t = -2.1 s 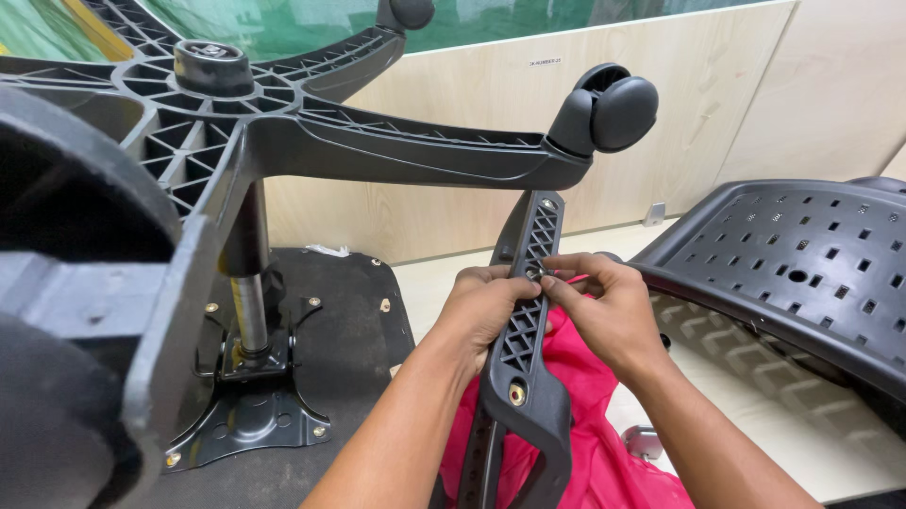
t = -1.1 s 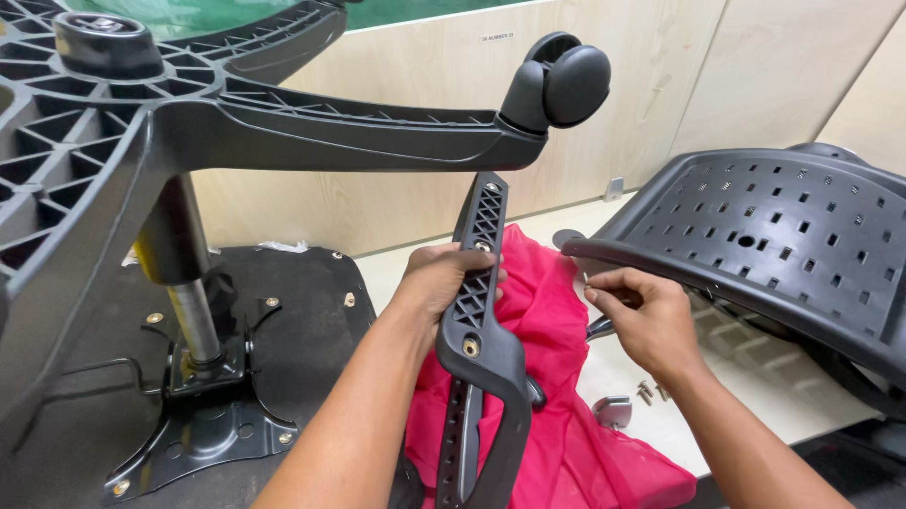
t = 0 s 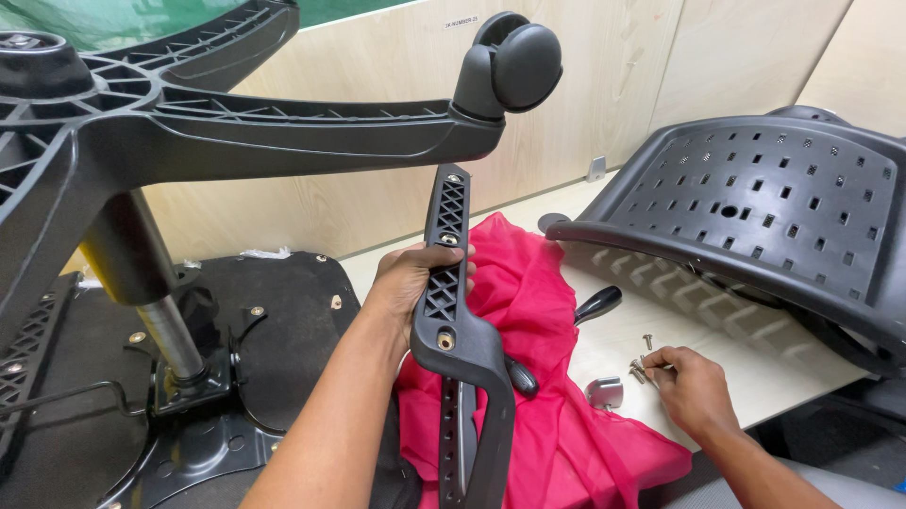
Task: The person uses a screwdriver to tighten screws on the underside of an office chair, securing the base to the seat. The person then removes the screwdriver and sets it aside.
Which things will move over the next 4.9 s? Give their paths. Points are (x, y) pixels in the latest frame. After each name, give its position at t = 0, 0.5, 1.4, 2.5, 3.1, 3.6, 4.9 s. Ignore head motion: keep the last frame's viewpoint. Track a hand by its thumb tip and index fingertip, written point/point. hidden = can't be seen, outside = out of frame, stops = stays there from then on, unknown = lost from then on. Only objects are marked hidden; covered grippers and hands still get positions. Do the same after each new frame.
black plastic chair armrest: (446, 325) (452, 329) (527, 293) (445, 277) (443, 264) (463, 277) (452, 260)
left hand: (460, 252)/(466, 249) (460, 258)/(472, 249) (563, 283)/(563, 246) (593, 233)/(587, 221) (593, 234)/(584, 228) (618, 263)/(596, 234) (605, 256)/(581, 247)
right hand: (652, 374)/(647, 364) (632, 340)/(628, 327) (632, 201)/(625, 216) (568, 245)/(568, 244) (603, 242)/(610, 225) (625, 264)/(626, 253) (626, 258)/(635, 237)

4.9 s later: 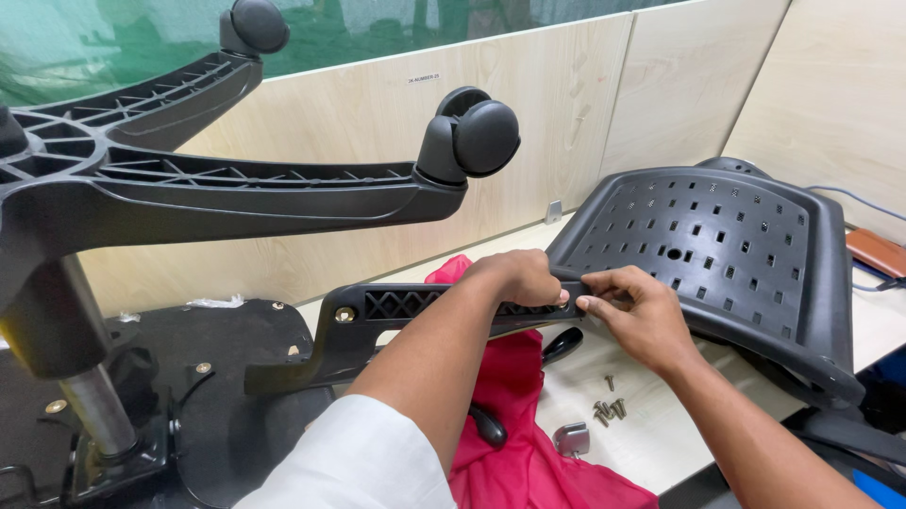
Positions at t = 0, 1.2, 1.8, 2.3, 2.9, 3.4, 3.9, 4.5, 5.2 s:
black plastic chair armrest: (413, 307) (414, 312) (411, 331) (407, 329) (403, 343) (428, 355) (434, 349) (501, 297) (598, 267)
left hand: (562, 301)/(540, 290) (547, 332)/(544, 315) (539, 367)/(535, 327) (537, 372)/(532, 327) (507, 387)/(498, 329) (441, 403)/(417, 387) (411, 395)/(403, 366) (445, 319)/(443, 278) (463, 386)/(458, 336)
right hand: (582, 302)/(589, 281) (574, 316)/(557, 304) (577, 328)/(562, 330) (577, 328)/(566, 334) (525, 371)/(537, 352) (523, 358)/(532, 354) (551, 321)/(554, 352) (609, 315)/(597, 330) (704, 266)/(709, 288)

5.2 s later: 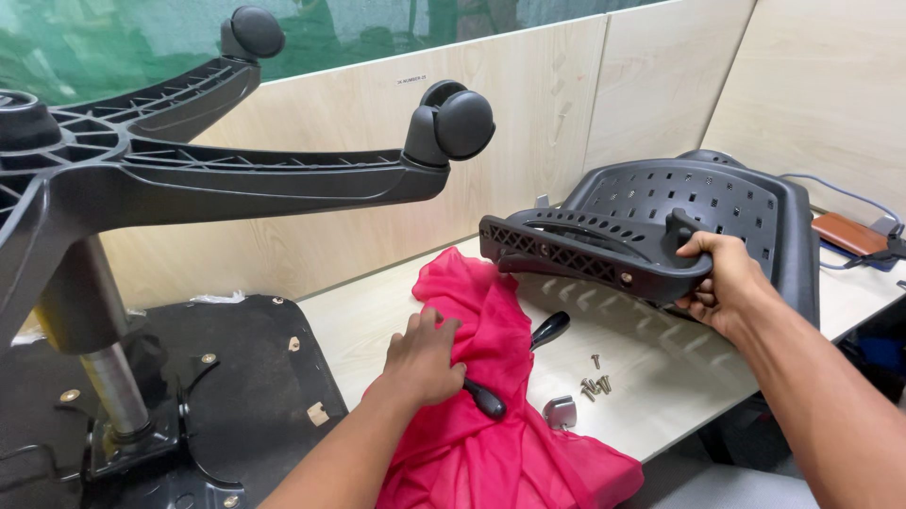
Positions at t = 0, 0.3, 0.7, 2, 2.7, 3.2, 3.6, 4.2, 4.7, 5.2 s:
black plastic chair armrest: (587, 254) (594, 247) (583, 246) (556, 244) stops
black-handled screwdriver: (473, 389) (473, 389) (473, 389) (462, 400) (300, 428) outside outside outside outside outside
left hand: (460, 371)/(455, 324) (445, 399)/(439, 359) (434, 410)/(423, 374) (285, 480)/(276, 466) outside outside/(222, 482) outside/(225, 492) outside/(214, 492) outside/(217, 499) outside/(218, 499)
right hand: (687, 247)/(693, 268) (701, 224)/(708, 241) (696, 209)/(699, 224) (489, 402)/(486, 367) (403, 311)/(434, 300) (290, 356)/(320, 372) (211, 392)/(264, 398) (200, 392)/(229, 391) (216, 368)/(226, 375) (199, 364)/(213, 373)

